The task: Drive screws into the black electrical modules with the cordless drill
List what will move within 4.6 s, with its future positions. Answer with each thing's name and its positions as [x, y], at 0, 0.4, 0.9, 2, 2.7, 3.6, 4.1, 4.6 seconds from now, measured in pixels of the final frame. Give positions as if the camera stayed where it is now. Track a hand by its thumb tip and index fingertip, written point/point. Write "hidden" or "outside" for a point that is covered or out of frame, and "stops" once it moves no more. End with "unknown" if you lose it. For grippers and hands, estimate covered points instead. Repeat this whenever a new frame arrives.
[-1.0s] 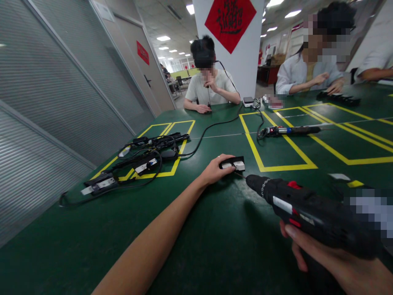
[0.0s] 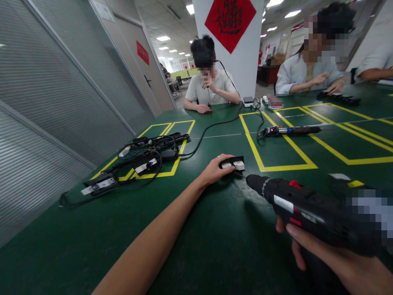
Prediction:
right hand: [286, 220]/[282, 226] [285, 220]/[282, 226] [287, 222]/[283, 234] [285, 222]/[280, 221] [284, 223]/[281, 226] [286, 221]/[279, 217] [284, 220]/[281, 228] unknown

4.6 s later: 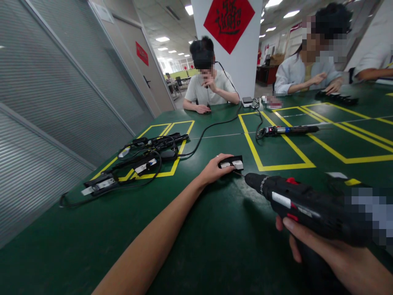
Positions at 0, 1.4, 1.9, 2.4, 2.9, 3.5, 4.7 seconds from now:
black cordless drill: hidden [315, 210] [268, 211] [264, 217] [270, 225] stops
left hand: [233, 168]/[235, 157] [233, 168]/[234, 155] [236, 173]/[233, 155] [233, 173]/[235, 164] [234, 174]/[235, 164] [224, 164]/[222, 152] [132, 198]/[131, 196]

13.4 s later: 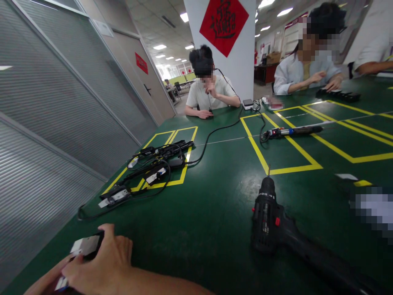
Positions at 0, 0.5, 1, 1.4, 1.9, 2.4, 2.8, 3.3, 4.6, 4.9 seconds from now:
black cordless drill: [281, 229] [281, 229] [281, 229] [281, 229] [270, 224] [283, 215] [319, 203] [325, 209] [312, 213] [311, 212]
black electrical module with white insert: [81, 254] [102, 260] [194, 194] [229, 175] [239, 170] stops
right hand: [71, 269]/[104, 231] [107, 257]/[118, 235] [197, 292]/[195, 241] [306, 259]/[294, 219] [291, 247]/[274, 207] [302, 235]/[282, 187] [297, 227]/[286, 194] [314, 214]/[301, 217] [302, 224]/[288, 224] [300, 221]/[286, 222]

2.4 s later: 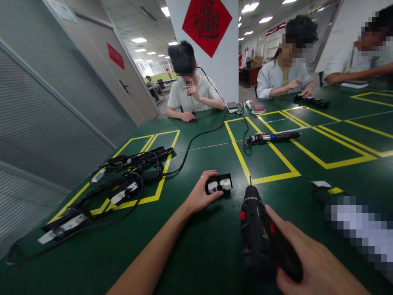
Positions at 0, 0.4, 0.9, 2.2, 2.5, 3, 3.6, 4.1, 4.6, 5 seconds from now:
black cordless drill: [265, 239] [301, 227] [308, 240] [294, 242] stops
right hand: [286, 264]/[264, 207] [280, 259]/[268, 217] [296, 247]/[284, 253] [285, 259]/[270, 258] [282, 254]/[269, 255] [268, 253]/[265, 258] [271, 255]/[284, 280] [275, 256]/[287, 285] [275, 256]/[284, 282] [275, 257]/[286, 286]

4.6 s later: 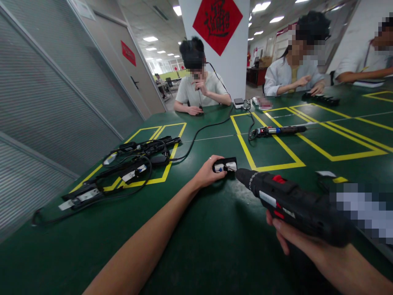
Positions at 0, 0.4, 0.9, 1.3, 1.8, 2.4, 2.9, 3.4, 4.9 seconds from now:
right hand: [276, 219]/[284, 244] [276, 219]/[285, 247] [277, 218]/[280, 240] [275, 216]/[277, 237] [276, 217]/[278, 238] [275, 220]/[289, 250] [275, 217]/[276, 235] [276, 219]/[288, 248] [280, 217]/[278, 235]

